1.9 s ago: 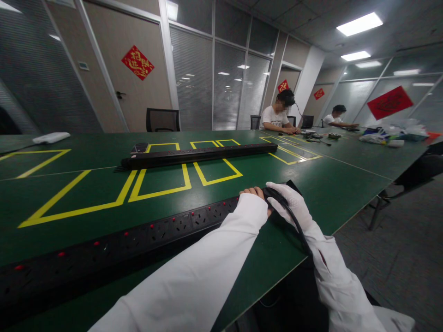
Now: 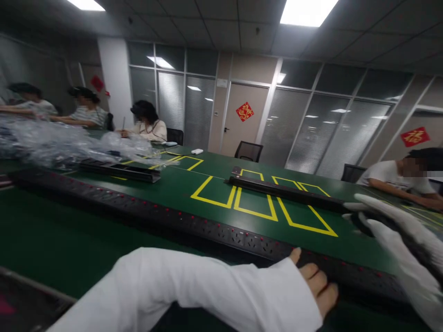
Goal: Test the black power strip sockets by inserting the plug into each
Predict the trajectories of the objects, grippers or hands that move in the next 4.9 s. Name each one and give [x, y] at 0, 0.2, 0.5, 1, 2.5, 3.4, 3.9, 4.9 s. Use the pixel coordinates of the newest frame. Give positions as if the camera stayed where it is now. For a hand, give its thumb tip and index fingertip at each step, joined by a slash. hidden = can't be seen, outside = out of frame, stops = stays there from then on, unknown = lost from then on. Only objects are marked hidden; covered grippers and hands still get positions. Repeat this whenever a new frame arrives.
long black power strip: [249, 249] [238, 245] [214, 237] [221, 237] [295, 222] [285, 201] [283, 197] [263, 192]
shorter black power strip: [311, 199] [311, 199] [311, 199] [311, 199] [311, 199] [311, 199] [311, 199] [288, 183]
black plug with cable: hidden [287, 218] [242, 225] [245, 227] [313, 216] [302, 197] [295, 198] hidden
left hand: outside/[337, 280] [228, 273]/[236, 234] [140, 200]/[143, 197] [139, 200]/[144, 199] [274, 205]/[269, 203] [274, 198]/[263, 188] [274, 196]/[264, 187] [251, 184]/[250, 174]

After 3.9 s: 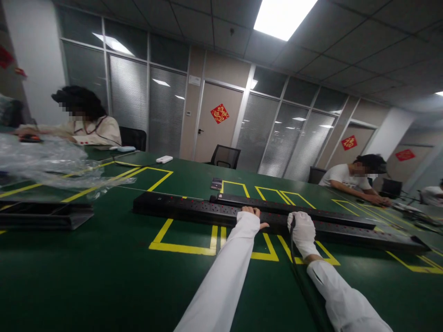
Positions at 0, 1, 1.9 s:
long black power strip: [280, 224] [256, 218] [256, 218]
left hand: [269, 223]/[255, 208] [237, 203]/[235, 190] [235, 193]/[239, 183]
right hand: [292, 216]/[292, 216] [268, 212]/[262, 197] [266, 202]/[267, 190]

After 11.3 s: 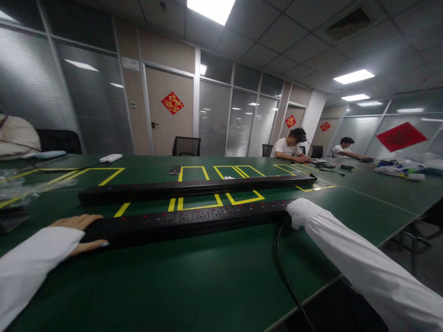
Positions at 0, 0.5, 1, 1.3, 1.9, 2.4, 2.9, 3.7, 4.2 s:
shorter black power strip: [197, 221] [254, 217] [256, 217] [259, 217] stops
black plug with cable: hidden [174, 206] [179, 210] [193, 211] [187, 224] [189, 228] stops
left hand: [101, 234]/[100, 218] [159, 245]/[146, 225] [158, 245]/[148, 219] [159, 245]/[151, 220] [193, 239]/[182, 220] [193, 239]/[186, 216] stops

